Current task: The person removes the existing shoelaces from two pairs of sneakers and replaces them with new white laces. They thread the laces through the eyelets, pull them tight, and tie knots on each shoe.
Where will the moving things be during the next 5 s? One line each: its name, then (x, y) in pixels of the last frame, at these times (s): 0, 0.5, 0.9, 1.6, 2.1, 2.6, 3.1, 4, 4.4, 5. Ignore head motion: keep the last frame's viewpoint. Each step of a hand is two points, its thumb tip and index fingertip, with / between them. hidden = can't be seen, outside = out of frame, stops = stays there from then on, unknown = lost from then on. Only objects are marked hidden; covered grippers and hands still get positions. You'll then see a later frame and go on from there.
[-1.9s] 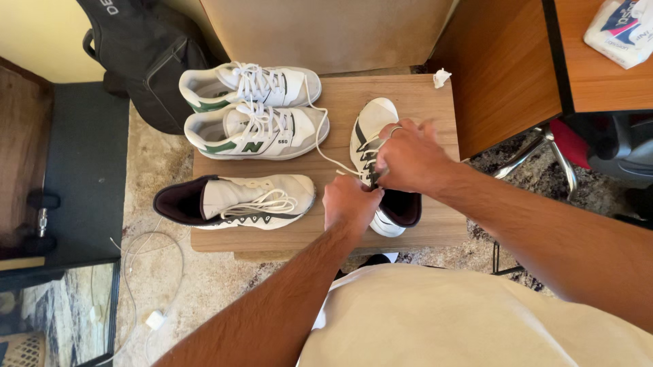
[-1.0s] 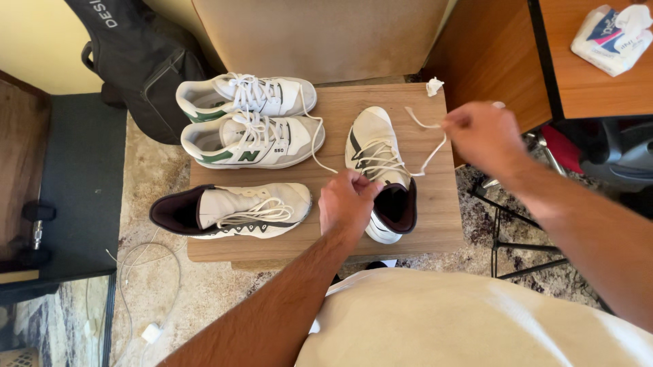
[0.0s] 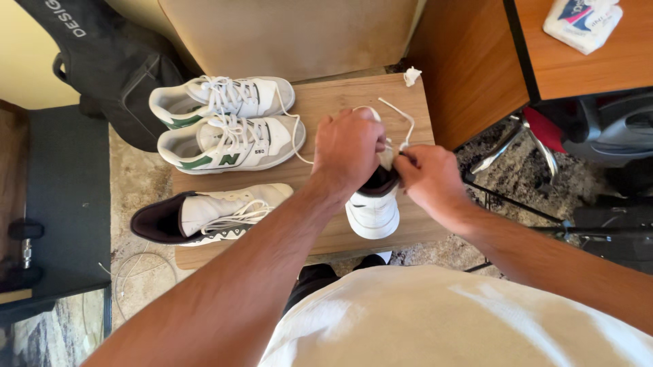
white sneaker with black trim: (373, 181) (385, 138) (385, 122) (391, 126) (404, 88) (389, 64) (383, 83) (361, 114) (330, 123) (334, 123)
white shoelace: (392, 146) (380, 108) (365, 91) (409, 75) (378, 57) (377, 18) (356, 30) (355, 56) (339, 87) (337, 74)
left hand: (372, 149)/(378, 149) (391, 113)/(373, 126) (357, 109)/(346, 122) (405, 66)/(383, 78) (201, 90)/(173, 88) (355, 94)/(341, 127) (325, 61)/(307, 103) (307, 78)/(286, 127) (278, 101)/(261, 150) (281, 106)/(260, 149)
right hand: (400, 159)/(402, 176) (426, 120)/(430, 115) (434, 103)/(437, 109) (431, 89)/(435, 105) (475, 71)/(463, 90) (460, 71)/(448, 93) (378, 53)/(381, 20) (334, 82)/(334, 53) (396, 122)/(400, 105) (349, 108)/(359, 91)

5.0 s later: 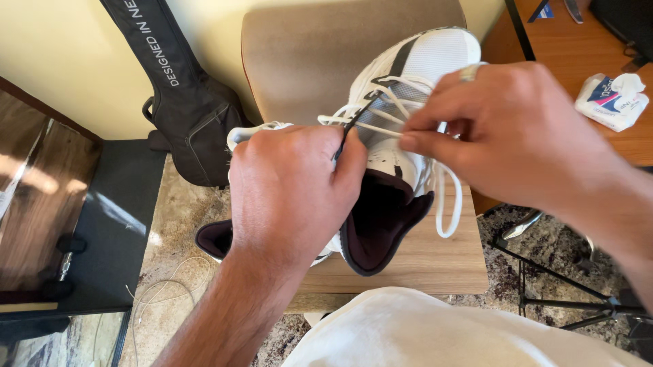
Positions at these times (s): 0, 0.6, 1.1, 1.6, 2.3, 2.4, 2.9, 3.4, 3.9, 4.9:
white sneaker with black trim: (393, 153) (408, 159) (385, 142) (372, 135) (387, 111) (389, 110) (411, 135) (429, 119) (433, 121) (434, 152)
white shoelace: (396, 117) (380, 115) (410, 117) (381, 99) (363, 62) (367, 58) (421, 75) (425, 75) (447, 63) (441, 97)
left hand: (354, 136)/(332, 166) (373, 133)/(351, 163) (341, 116)/(319, 157) (321, 112)/(305, 155) (354, 124)/(338, 171) (360, 126)/(346, 170) (416, 83)/(399, 88) (387, 94)/(384, 95) (435, 74)/(428, 74) (446, 102)/(418, 106)
right hand: (403, 144)/(411, 131) (388, 134)/(394, 114) (507, 136)/(511, 130) (527, 66)/(547, 64) (434, 128)/(416, 103) (436, 112)/(414, 100) (446, 95)/(433, 101) (478, 80)/(463, 86) (488, 77)/(474, 79) (473, 115)/(454, 124)

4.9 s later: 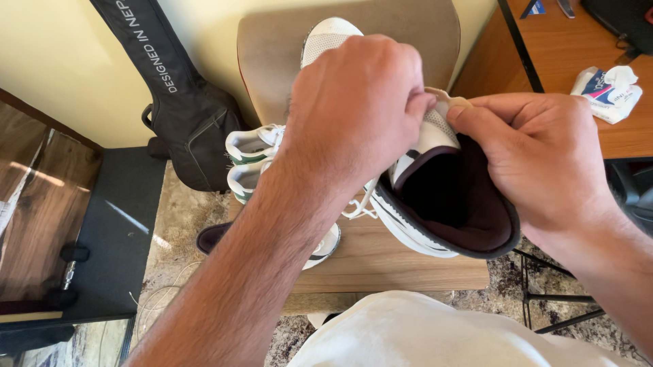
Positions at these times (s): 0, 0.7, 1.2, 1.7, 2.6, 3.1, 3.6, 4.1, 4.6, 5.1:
white sneaker with black trim: (423, 148) (415, 152) (416, 140) (420, 127) (411, 145) (393, 139) (399, 150) (374, 137) (392, 140) (385, 136)
white shoelace: (426, 94) (406, 109) (386, 112) (396, 88) (400, 96) (395, 98) (373, 103) (403, 103) (380, 100) (388, 90)
left hand: (431, 98)/(404, 103) (403, 119)/(379, 127) (351, 148)/(346, 146) (337, 111)/(313, 166) (370, 122)/(352, 151) (345, 117)/(330, 151) (363, 119)/(343, 151) (328, 115)/(312, 149) (350, 120)/(332, 149) (343, 116)/(325, 149)
right hand: (459, 111)/(442, 120) (456, 117)/(438, 125) (470, 114)/(454, 125) (480, 111)/(468, 122) (396, 125)/(402, 99) (462, 103)/(473, 86) (377, 121)/(382, 112) (473, 109)/(481, 99) (395, 118)/(406, 109) (436, 94)/(441, 65)

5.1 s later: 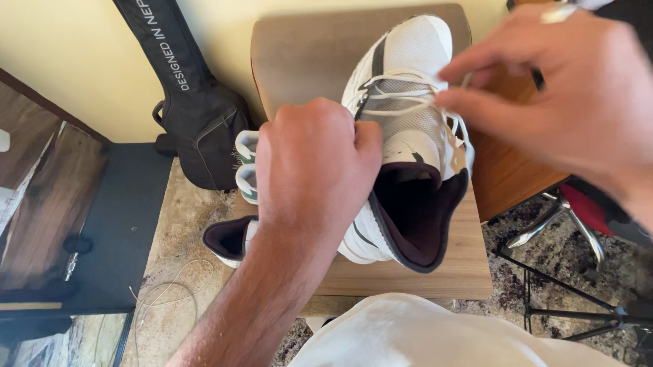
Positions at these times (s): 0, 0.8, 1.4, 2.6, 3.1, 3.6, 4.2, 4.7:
white sneaker with black trim: (403, 143) (378, 138) (410, 125) (458, 128) (447, 138) (444, 138) (446, 148) (445, 157)
white shoelace: (408, 97) (395, 94) (390, 76) (420, 86) (426, 80) (427, 68) (403, 115) (429, 88)
left hand: (362, 120)/(342, 151) (335, 118)/(314, 151) (385, 135)/(362, 174) (405, 113)/(377, 104) (399, 97)/(404, 103) (418, 77)/(399, 71) (326, 184)/(312, 170) (413, 97)/(412, 98)
right hand: (457, 104)/(463, 75) (539, 99)/(554, 90) (445, 88)/(454, 101) (490, 69)/(484, 87) (467, 83)/(475, 106) (469, 78)/(468, 95) (484, 96)/(479, 114) (469, 99)/(490, 133)

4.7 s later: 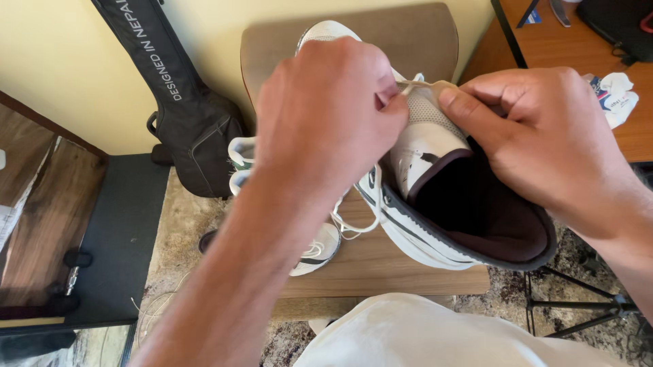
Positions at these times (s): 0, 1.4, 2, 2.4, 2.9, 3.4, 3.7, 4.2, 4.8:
white sneaker with black trim: (428, 153) (446, 119) (390, 171) (395, 149) (383, 136) (401, 156) (395, 155) (376, 143) (389, 154)
white shoelace: (406, 87) (398, 98) (365, 110) (379, 98) (379, 93) (390, 99) (366, 101) (385, 94) (357, 95)
left hand: (392, 96)/(391, 97) (239, 89)/(228, 103) outside (358, 128)/(318, 169) (335, 129)/(327, 146) (358, 123)/(344, 148) (357, 127)/(341, 152) (328, 116)/(313, 146) (347, 119)/(331, 148)
right hand: (446, 96)/(471, 128) (498, 65)/(487, 89) (425, 130)/(418, 152) (438, 116)/(423, 138) (421, 134)/(408, 155) (375, 112)/(385, 89) (374, 108)/(381, 96) (445, 88)/(459, 82) (367, 103)/(366, 82)

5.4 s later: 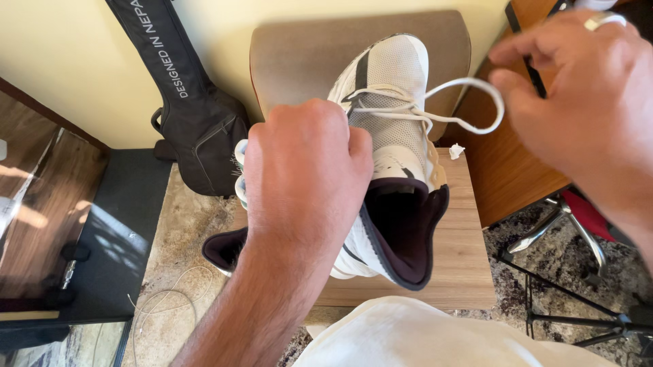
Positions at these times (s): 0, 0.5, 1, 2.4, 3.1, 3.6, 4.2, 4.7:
white sneaker with black trim: (390, 161) (398, 162) (384, 160) (352, 141) (409, 151) (419, 154) (418, 170) (436, 146)
white shoelace: (408, 105) (387, 103) (406, 108) (351, 88) (398, 99) (404, 99) (387, 104) (406, 69)
left hand: (348, 128)/(331, 158) (358, 125)/(336, 158) (343, 128)/(324, 163) (303, 120)/(295, 156) (373, 142)/(359, 168) (374, 115)/(358, 118) (349, 87)/(342, 98) (377, 109)/(355, 94)
right hand: (487, 86)/(495, 67) (401, 116)/(419, 105) (469, 110)/(483, 84) (480, 137)/(490, 140) (443, 107)/(438, 125) (447, 112)/(454, 136) (440, 126)/(440, 131) (467, 90)/(456, 105)

